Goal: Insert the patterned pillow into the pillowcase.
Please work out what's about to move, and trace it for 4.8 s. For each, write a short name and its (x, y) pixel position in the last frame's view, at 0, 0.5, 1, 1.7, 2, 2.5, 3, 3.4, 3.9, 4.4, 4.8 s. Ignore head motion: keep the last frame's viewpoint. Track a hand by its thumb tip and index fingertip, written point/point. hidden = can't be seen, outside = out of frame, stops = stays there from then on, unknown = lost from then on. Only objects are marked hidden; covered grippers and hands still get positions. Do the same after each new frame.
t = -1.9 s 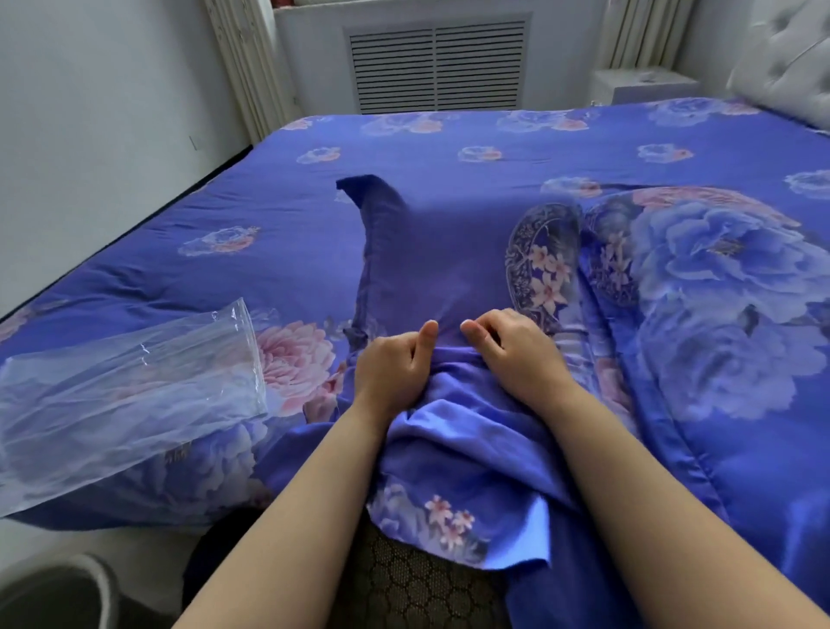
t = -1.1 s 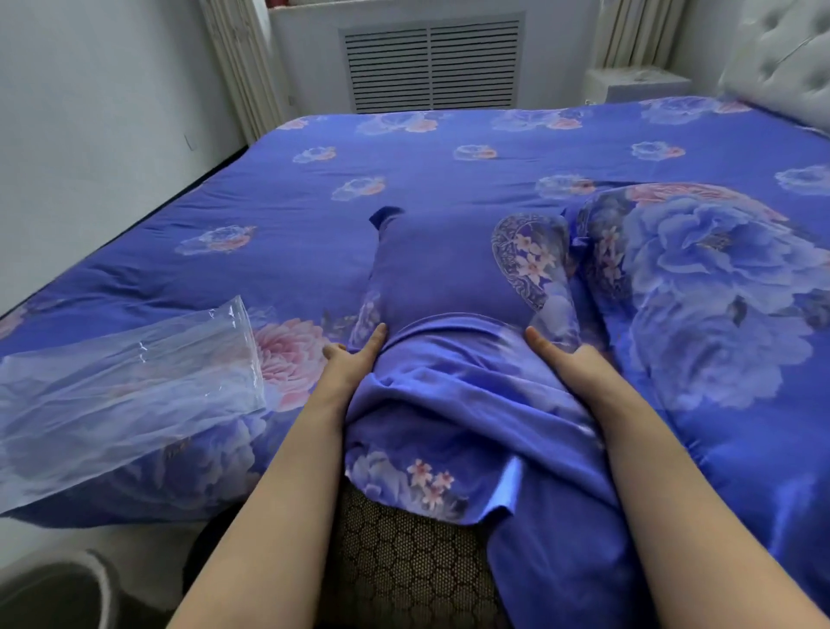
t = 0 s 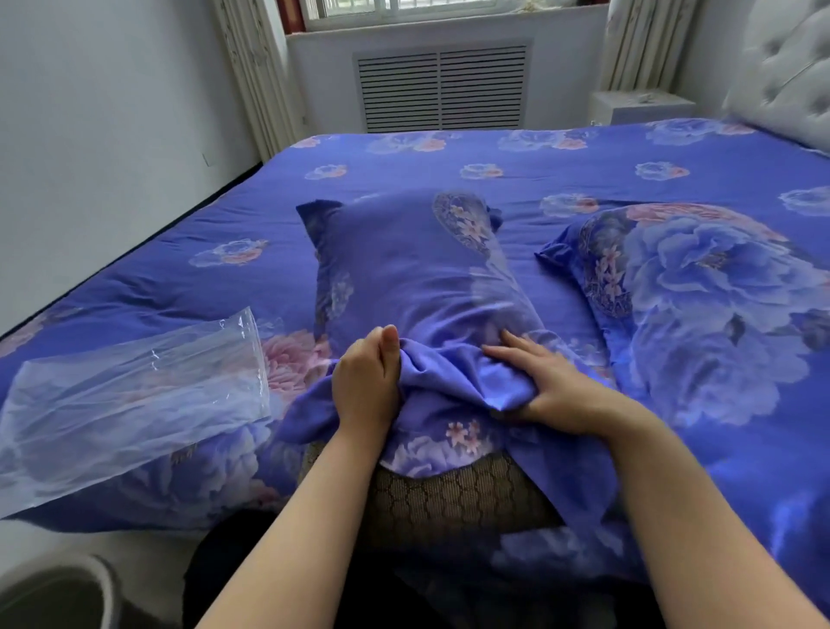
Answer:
purple floral pillowcase: (428, 324) (454, 319) (446, 349) (467, 399) (465, 373) (451, 390) (446, 385) (441, 378) (464, 385) (453, 376) (506, 354)
dark paisley patterned pillow: (441, 499) (454, 468) (313, 499) (313, 499) (313, 499) hidden hidden hidden hidden hidden hidden
left hand: (389, 327)/(387, 349) (426, 396)/(398, 383) (460, 432)/(441, 458) (446, 490)/(427, 504) (348, 449)/(319, 457) (307, 519)/(275, 547) (237, 458)/(243, 464) (278, 477)/(272, 493) (434, 416)/(426, 375) (426, 498)/(362, 424) (474, 439)/(402, 391)
right hand: (498, 401)/(482, 354) (543, 365)/(574, 356) (558, 388)/(536, 370) (569, 413)/(571, 408) (424, 465)/(431, 405) (424, 457)/(426, 404) (442, 432)/(444, 405) (463, 340)/(466, 344) (418, 467)/(396, 444) (526, 409)/(581, 403) (591, 342)/(594, 355)

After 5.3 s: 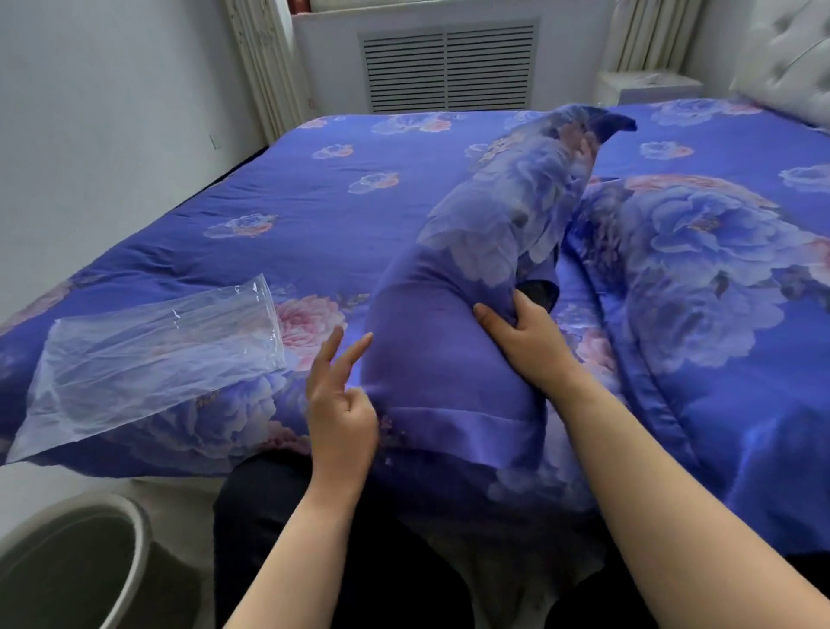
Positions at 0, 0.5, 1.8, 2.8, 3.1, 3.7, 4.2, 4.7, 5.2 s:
purple floral pillowcase: (473, 279) (366, 219) (436, 228) (432, 245) (438, 250) (460, 234) (487, 250) (473, 247) (479, 259)
dark paisley patterned pillow: (538, 293) (377, 325) (455, 330) (477, 365) (477, 365) (479, 360) (477, 376) (484, 384) (479, 378)
left hand: (358, 392)/(366, 329) (318, 345)/(305, 317) (372, 359)/(298, 339) (399, 324)/(406, 320) (389, 322)/(393, 327) (493, 302)/(463, 249) (461, 300)/(461, 256) (461, 305)/(456, 319) (458, 301)/(453, 308)
right hand: (476, 307)/(478, 292) (410, 356)/(439, 380) (514, 303)/(536, 240) (462, 297)/(463, 260) (580, 286)/(575, 285) (575, 264)/(560, 258) (513, 303)/(542, 319) (539, 307)/(534, 301) (493, 347)/(527, 307)

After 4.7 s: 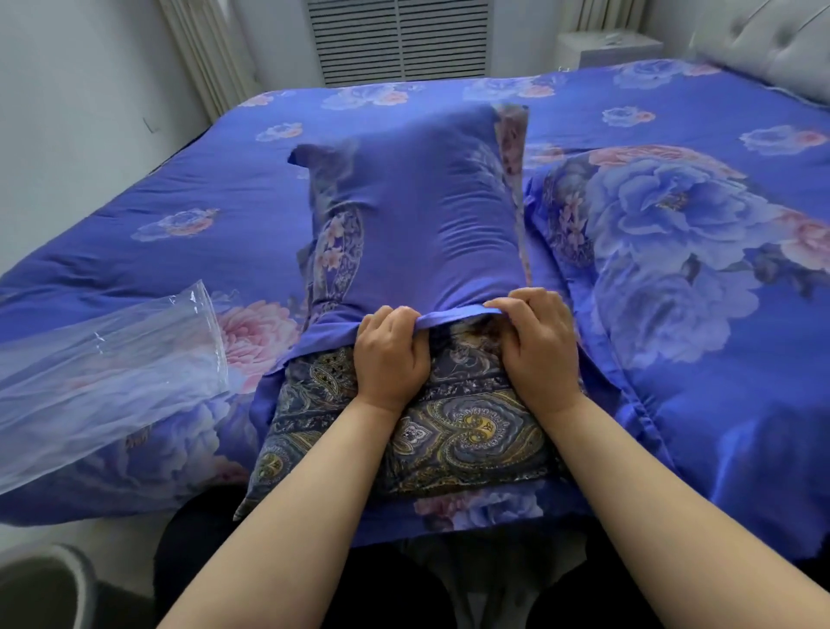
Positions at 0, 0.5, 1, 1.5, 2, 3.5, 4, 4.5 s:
purple floral pillowcase: (421, 253) (428, 267) (398, 277) (398, 277) (431, 215) (414, 373) (438, 379) (413, 362)
dark paisley patterned pillow: (447, 402) (441, 397) (454, 387) (456, 355) (433, 326) (452, 281) (454, 283) (462, 321)
left hand: (416, 316)/(412, 331) (413, 311)/(409, 317) (373, 496)/(356, 378) (323, 354)/(337, 351) (369, 412)/(353, 385) (538, 385)/(509, 371) (550, 384)/(527, 372) (374, 294)/(374, 299)
right hand: (503, 312)/(497, 303) (454, 362)/(490, 312) (345, 464)/(358, 349) (344, 388)/(369, 280) (385, 293)/(401, 260) (431, 221)/(455, 240) (437, 239)/(449, 255) (417, 288)/(433, 271)

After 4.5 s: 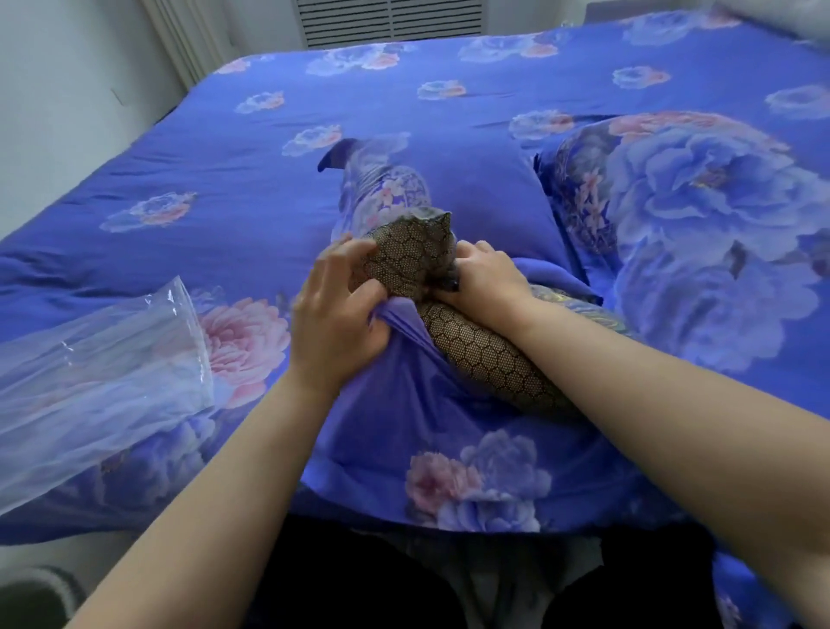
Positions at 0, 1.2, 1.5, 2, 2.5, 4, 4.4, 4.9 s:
purple floral pillowcase: (421, 376) (443, 274) (448, 259) (452, 251) (453, 385) (463, 317) (461, 301) (469, 299)
dark paisley patterned pillow: (473, 324) (505, 374) (484, 381) (496, 376) (458, 266) (516, 264) (510, 248) hidden
left hand: (374, 302)/(374, 307) (367, 356)/(362, 355) (363, 362)/(329, 360) (520, 533)/(580, 421) (429, 241)/(398, 196) (417, 290)/(428, 231) (419, 281)/(435, 267) (425, 279)/(428, 288)
right hand: (422, 288)/(439, 267) (408, 374)/(392, 355) (480, 321)/(471, 309) (585, 330)/(573, 344) (506, 379)/(500, 329) (537, 322)/(524, 337) (540, 287)/(592, 204) (523, 287)/(559, 309)

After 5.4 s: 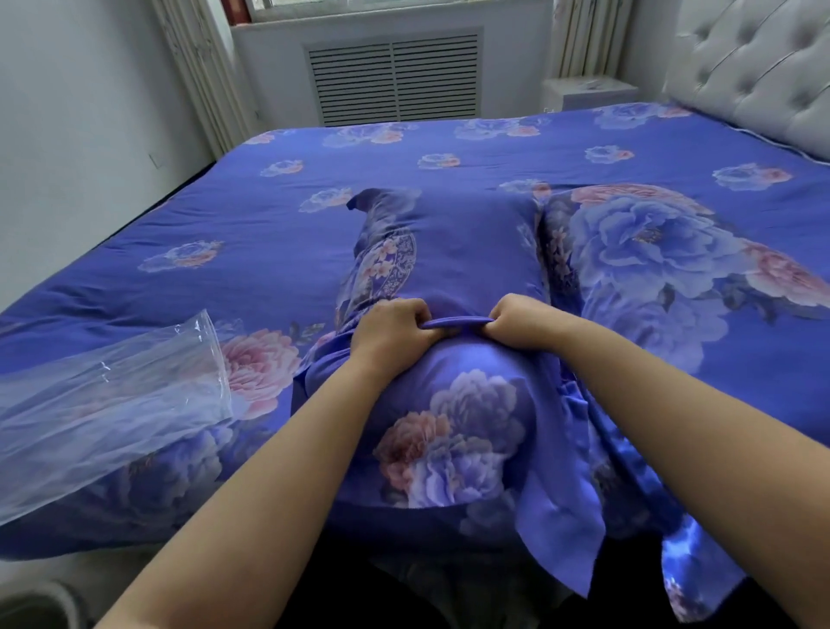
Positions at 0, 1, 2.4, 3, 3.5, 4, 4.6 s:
purple floral pillowcase: (454, 331) (392, 346) (390, 326) (384, 337) (397, 344) stops
left hand: (453, 323)/(422, 331) (346, 373)/(330, 362) (299, 256)/(301, 248) (455, 372)/(448, 357) (430, 342)/(422, 325) (453, 374)/(442, 364) (490, 394)/(477, 402)
right hand: (482, 328)/(501, 340) (449, 319)/(455, 313) (435, 336)/(447, 330) (456, 334)/(476, 318) (502, 447)/(522, 392) (530, 416)/(532, 425) (493, 446)/(509, 448)

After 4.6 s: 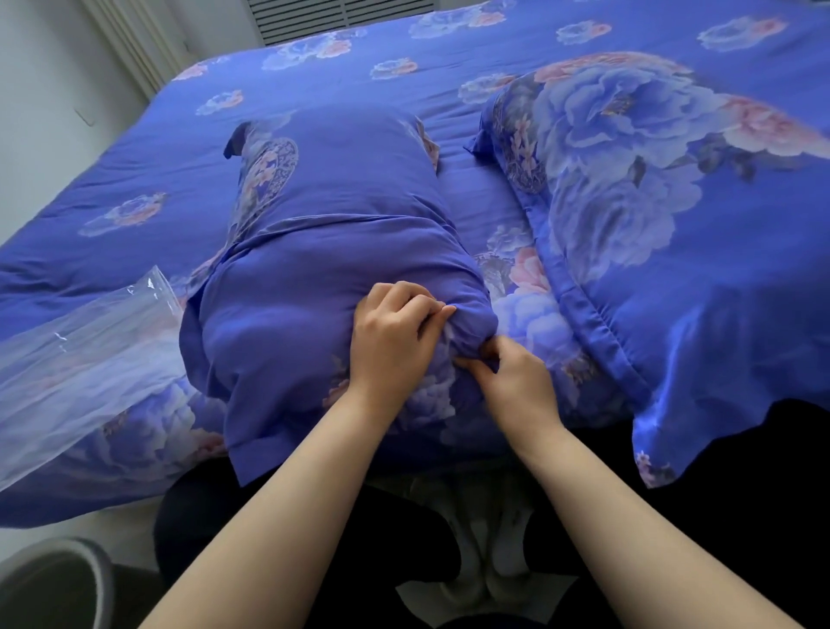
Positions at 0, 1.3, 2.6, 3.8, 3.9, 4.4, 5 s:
purple floral pillowcase: (344, 266) (330, 255) (349, 265) (384, 255) (382, 258) (359, 259) (355, 259)
left hand: (446, 301)/(434, 312) (379, 237)/(364, 262) (430, 286)/(416, 307) (294, 364)/(299, 348) (292, 350)/(304, 343) (309, 378)/(292, 359) (275, 323)/(273, 323)
right hand: (458, 355)/(476, 355) (420, 344)/(410, 302) (475, 309)/(487, 323) (349, 370)/(361, 357) (361, 353)/(374, 357) (337, 317)/(357, 321) (349, 321)/(356, 324)

